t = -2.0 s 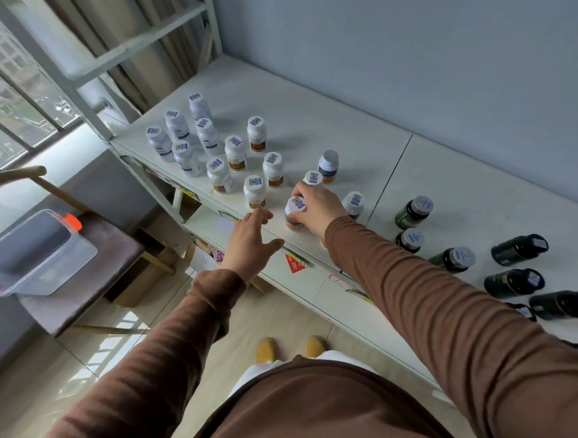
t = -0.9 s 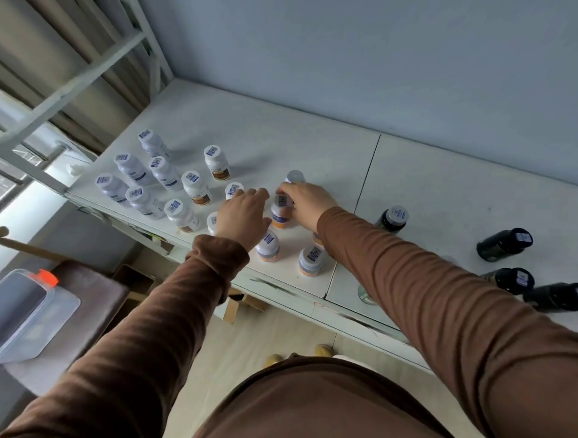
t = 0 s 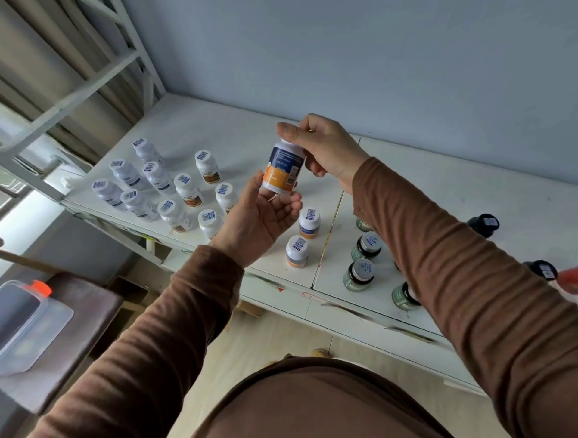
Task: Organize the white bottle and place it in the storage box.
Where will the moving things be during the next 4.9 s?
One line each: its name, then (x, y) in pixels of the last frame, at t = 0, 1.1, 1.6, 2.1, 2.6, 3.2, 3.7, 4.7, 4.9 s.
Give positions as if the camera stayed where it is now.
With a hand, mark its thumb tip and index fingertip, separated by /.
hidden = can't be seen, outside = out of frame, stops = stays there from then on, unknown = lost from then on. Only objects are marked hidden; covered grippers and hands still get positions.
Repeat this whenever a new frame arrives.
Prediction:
white bottle with blue-orange label: (284, 167) (269, 212) stops
white bottle with blue-orange label and plain cap: (279, 183) (279, 183) (279, 183) (281, 174) (285, 139) (210, 180) outside outside outside
left hand: (265, 173)/(296, 185) (250, 211)/(250, 196) (266, 188)/(263, 172) (273, 184)/(265, 168) (270, 144)/(293, 158) (227, 207)/(215, 187) (14, 361)/(5, 341) outside outside
right hand: (279, 123)/(298, 140) (269, 210)/(269, 199) (287, 180)/(290, 164) (282, 173)/(285, 165) (272, 98)/(297, 120) (208, 173)/(210, 162) outside outside outside

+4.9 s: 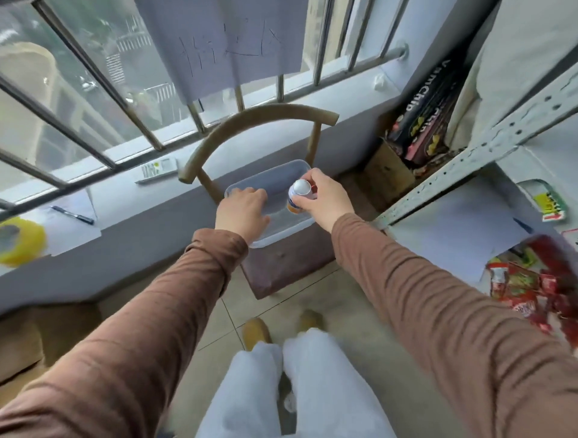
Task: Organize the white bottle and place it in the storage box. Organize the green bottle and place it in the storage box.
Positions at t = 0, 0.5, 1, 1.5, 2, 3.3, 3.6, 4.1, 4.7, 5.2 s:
white bottle with blue-orange label and plain cap: (299, 196) (286, 199) stops
left hand: (266, 215)/(260, 205) (270, 211)/(266, 201) (273, 210)/(269, 200) (343, 201)/(347, 181) outside outside outside outside outside outside
right hand: (292, 199)/(302, 188) (288, 198)/(290, 193) (291, 196)/(292, 184) (408, 211)/(420, 185) outside outside outside outside unknown

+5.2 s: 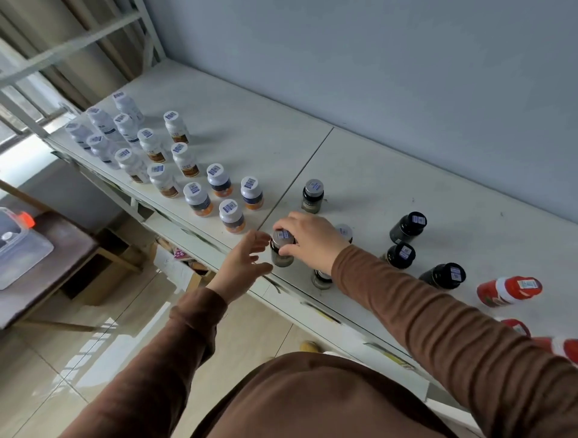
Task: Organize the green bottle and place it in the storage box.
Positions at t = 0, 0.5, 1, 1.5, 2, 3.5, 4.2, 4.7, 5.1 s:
green bottle with silver cap: (298, 222) (298, 222) (297, 225) (324, 164) (325, 163) (299, 223) stops
green bottle with silver cap: (312, 196) (312, 196) (312, 196) (312, 196) (312, 196) (312, 196) (333, 149) (328, 147) (259, 154)
left hand: (272, 269)/(271, 242) (262, 234)/(267, 219) (275, 213)/(281, 202) (318, 178)/(308, 171) (316, 169)/(318, 178) (294, 193)/(294, 178) (329, 164)/(318, 159) (322, 160)/(319, 152) (272, 183)/(249, 158)
right hand: (280, 247)/(277, 225) (304, 210)/(303, 200) (299, 226)/(292, 208) (335, 139)/(343, 155) (332, 126)/(335, 143) (320, 193)/(322, 173) (334, 125)/(341, 141) (333, 115)/(332, 130) (264, 142)/(268, 137)

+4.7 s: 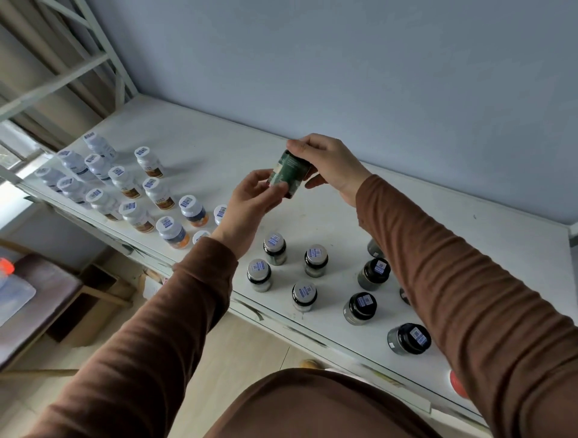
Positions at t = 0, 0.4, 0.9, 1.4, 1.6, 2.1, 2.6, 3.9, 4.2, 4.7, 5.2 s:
green bottle with silver cap: (290, 172) (217, 191) outside outside outside outside outside outside outside outside hidden
left hand: (284, 187)/(282, 179) (236, 214)/(210, 192) outside outside outside outside outside outside outside outside (125, 363)/(146, 328)
right hand: (288, 143)/(292, 156) (221, 177)/(227, 171) outside outside outside outside outside outside outside outside (159, 390)/(187, 358)

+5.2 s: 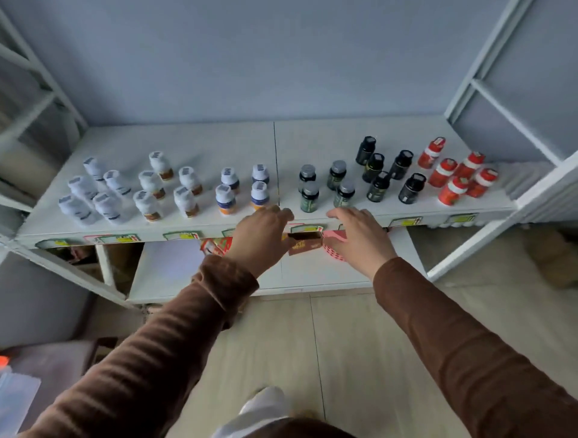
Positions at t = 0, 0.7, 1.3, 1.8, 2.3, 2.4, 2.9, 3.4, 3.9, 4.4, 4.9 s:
black bottle with gold-trimmed label: (378, 186) (378, 186) (387, 178) (395, 149) (389, 163) (387, 172) (381, 185) stops
black bottle with gold-trimmed label: (373, 167) (373, 167) (373, 167) hidden hidden hidden (378, 162) (372, 152) (388, 115) (383, 131) (382, 162)
left hand: (295, 236)/(292, 214) (382, 184)/(375, 171) (398, 192)/(379, 179) (392, 150)/(410, 154) (407, 172)/(384, 166) (402, 186)/(380, 174) (376, 174)/(365, 158) (380, 159)/(365, 151) (380, 114)/(397, 119) (390, 145)/(372, 135) (366, 159)/(359, 147)
right hand: (325, 238)/(329, 214) (388, 180)/(385, 162) (397, 169)/(386, 162) (398, 120)/(393, 128) (399, 150)/(386, 142) (394, 167)/(384, 158) (386, 170)/(376, 159) (377, 141)/(371, 141) (384, 89)/(394, 102) (388, 125)/(380, 118) (383, 170)/(372, 158)

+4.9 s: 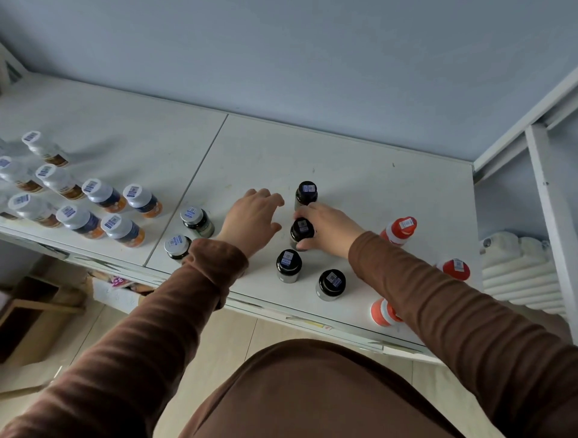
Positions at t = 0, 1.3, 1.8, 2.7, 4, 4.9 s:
black bottle with gold-trimmed label: (305, 195) (319, 143) (315, 147) outside outside outside
left hand: (280, 221)/(281, 198) (297, 150)/(329, 161) (319, 176)/(304, 154) outside outside outside
right hand: (298, 244)/(296, 218) (321, 100)/(334, 121) (324, 128)/(313, 115) outside outside outside

